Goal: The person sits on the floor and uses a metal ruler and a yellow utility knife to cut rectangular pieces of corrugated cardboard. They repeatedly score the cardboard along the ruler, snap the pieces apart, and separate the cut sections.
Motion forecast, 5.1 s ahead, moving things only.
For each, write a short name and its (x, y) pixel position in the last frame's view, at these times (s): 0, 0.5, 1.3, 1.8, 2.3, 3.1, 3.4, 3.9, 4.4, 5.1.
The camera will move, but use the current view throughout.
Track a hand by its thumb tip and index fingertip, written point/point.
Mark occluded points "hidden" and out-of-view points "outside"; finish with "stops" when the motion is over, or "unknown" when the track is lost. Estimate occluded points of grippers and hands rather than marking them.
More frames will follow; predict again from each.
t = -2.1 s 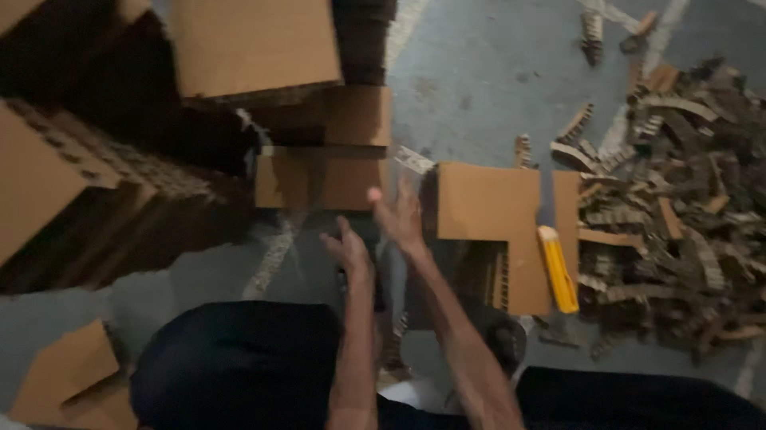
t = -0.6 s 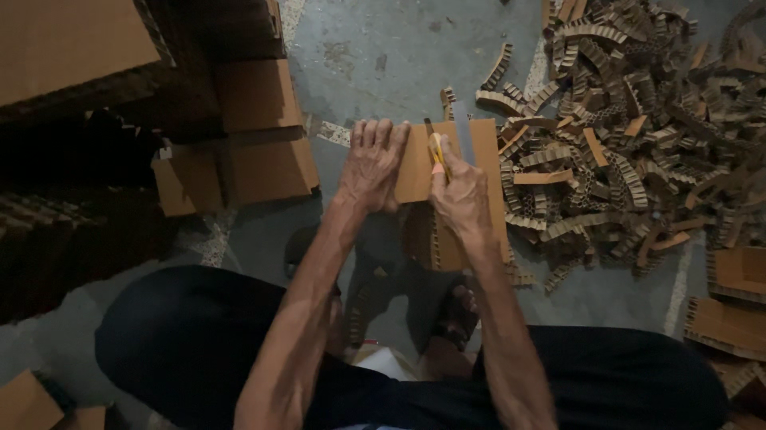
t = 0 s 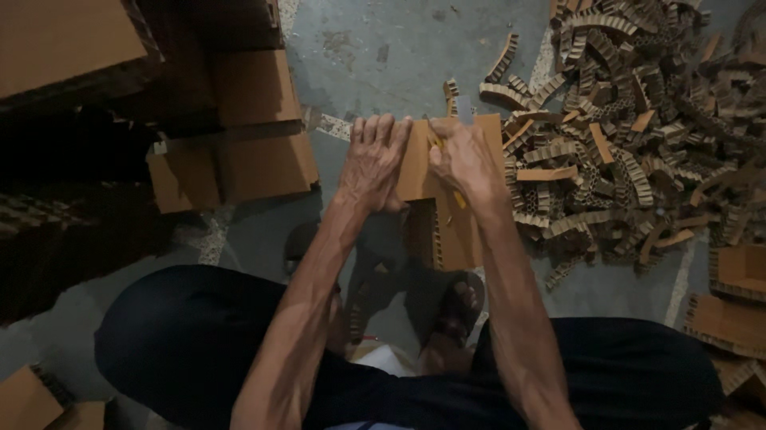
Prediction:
yellow utility knife: (445, 167) (444, 265) (477, 280) (481, 277) (490, 292) (474, 293) (466, 291) (460, 290) stops
metal ruler: (475, 173) (475, 173) (475, 173) (473, 183) (475, 196) (456, 197) (443, 191) (437, 188) stops
left hand: (394, 166)/(406, 112) (391, 177)/(400, 116) (393, 187)/(405, 120) (390, 203)/(404, 124) (388, 212)/(410, 125) (426, 210)/(416, 116) (430, 228)/(430, 129) stops
right hand: (441, 145)/(434, 119) (441, 262)/(432, 240) (450, 279)/(495, 259) (455, 281)/(495, 261) (473, 281)/(484, 272) (460, 284)/(466, 265) (451, 279)/(456, 259) (445, 279)/(451, 259) stops

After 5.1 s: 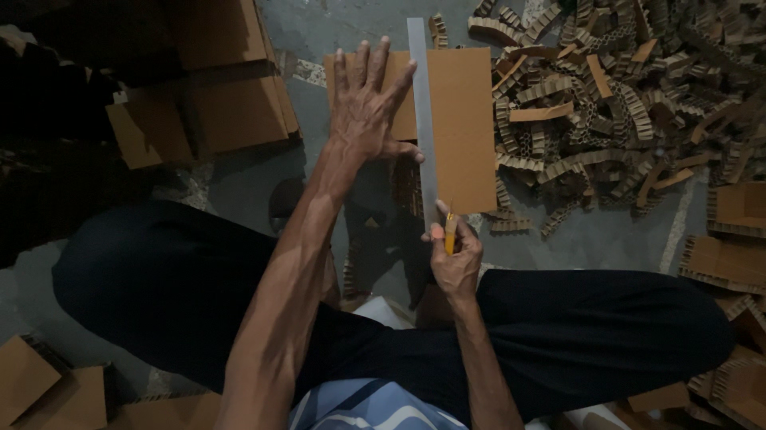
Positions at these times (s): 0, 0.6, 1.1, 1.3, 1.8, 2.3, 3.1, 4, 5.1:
left hand: (420, 171)/(414, 61) (423, 168)/(395, 51) (424, 169)/(396, 51) (422, 169)/(396, 53) (423, 168)/(397, 50) (420, 169)/(395, 52) (420, 168)/(418, 63) stops
right hand: (432, 225)/(439, 202) (433, 224)/(439, 202) (432, 224)/(439, 201) (432, 224)/(439, 202) (433, 224)/(437, 204) (432, 223)/(437, 203) (432, 222)/(438, 201) (417, 216)/(433, 220) (418, 218)/(434, 207)

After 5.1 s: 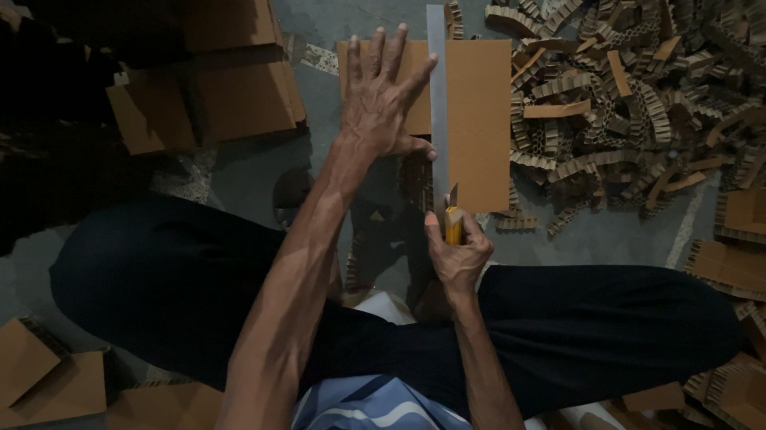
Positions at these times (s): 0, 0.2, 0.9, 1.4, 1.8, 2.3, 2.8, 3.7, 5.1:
yellow utility knife: (454, 228) (454, 227) (453, 227) (452, 225) (447, 227) (474, 157) (463, 90) (460, 180) (462, 88)
left hand: (431, 164)/(436, 54) (431, 164)/(436, 56) (431, 163)/(435, 55) (430, 167)/(432, 55) (410, 146)/(437, 46) (426, 156)/(439, 53) (427, 153)/(436, 58) (420, 163)/(431, 54) (426, 157)/(437, 59)
right hand: (430, 215)/(447, 204) (429, 214)/(441, 218) (429, 215)/(442, 215) (429, 214)/(443, 215) (425, 219)/(449, 198) (466, 154)/(466, 147) (460, 90)/(463, 80) (457, 179)/(461, 178) (459, 96)/(467, 92)

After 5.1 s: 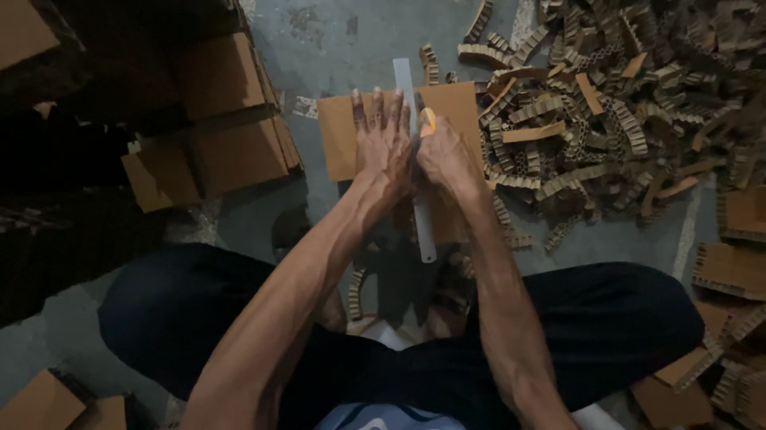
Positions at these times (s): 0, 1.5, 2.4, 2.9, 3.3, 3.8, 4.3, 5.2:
yellow utility knife: (430, 129) (423, 318) (471, 258) (500, 229) (438, 129) (431, 123) (437, 149) (439, 196)
metal ruler: (415, 162) (407, 166) (418, 159) (458, 151) (458, 140) stops
left hand: (407, 193)/(404, 107) (402, 203)/(394, 106) (410, 201)/(391, 93) (398, 181)/(383, 91) (389, 182)/(382, 91) (390, 173)/(379, 89) (382, 172)/(375, 93) (382, 183)/(375, 96)
right hand: (427, 136)/(436, 131) (442, 275)/(448, 272) (448, 249)/(458, 250) (486, 231)/(498, 216) (434, 126)/(432, 127) (429, 126)/(433, 131) (424, 137)/(439, 160) (437, 193)/(448, 209)

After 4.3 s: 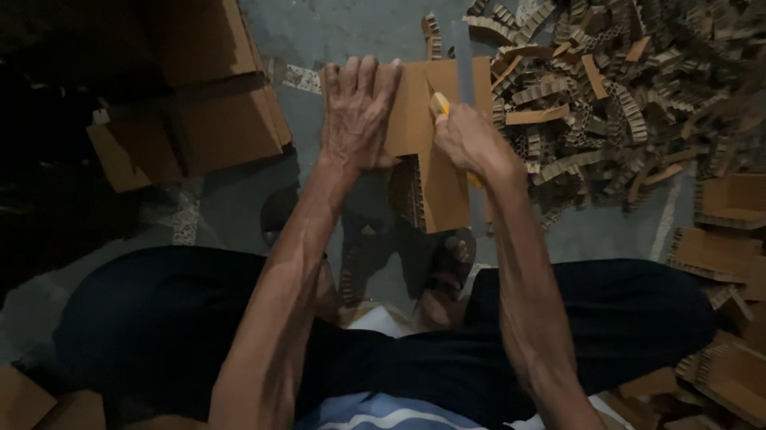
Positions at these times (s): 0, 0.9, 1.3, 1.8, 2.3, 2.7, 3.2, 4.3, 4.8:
yellow utility knife: (452, 129) (451, 181) (453, 185) (449, 160) (445, 142) (442, 133) (441, 128) stops
right hand: (441, 115)/(453, 142) (452, 178)/(458, 194) (451, 187)/(457, 197) (445, 164)/(449, 164) (442, 146)/(446, 153) (438, 137)/(444, 145) (434, 133)/(443, 141) (437, 134)/(449, 139) (440, 132)/(450, 124)

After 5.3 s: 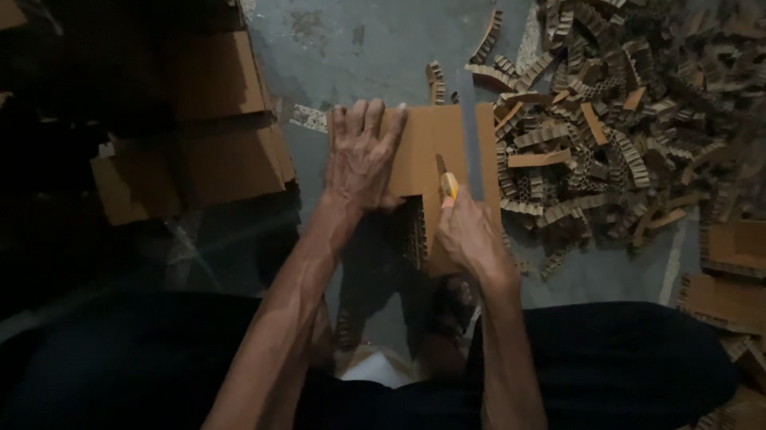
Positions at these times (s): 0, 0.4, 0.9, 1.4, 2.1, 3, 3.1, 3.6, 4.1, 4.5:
yellow utility knife: (451, 192) (450, 208) (444, 187) (444, 184) (448, 242) (440, 303) (444, 314) (504, 265) (500, 282) (511, 300)
metal ruler: (473, 164) (473, 164) (473, 164) (473, 164) (473, 164) (473, 164) (473, 164) (469, 169) (467, 177) (513, 174)
left hand: (390, 197)/(398, 104) (395, 200)/(396, 103) (393, 203)/(394, 104) (387, 203)/(394, 105) (392, 201)/(395, 105) (396, 199)/(397, 104) (393, 200)/(398, 102) (395, 200)/(402, 100) (402, 199)/(401, 102) (426, 234)/(341, 155)
right hand: (449, 201)/(454, 206) (436, 211)/(445, 211) (438, 193)/(445, 195) (441, 190)/(445, 197) (447, 251)/(449, 261) (434, 303)/(444, 296) (439, 313)/(444, 317) (474, 252)/(501, 259) (481, 263)/(498, 260) (493, 281)/(493, 267)

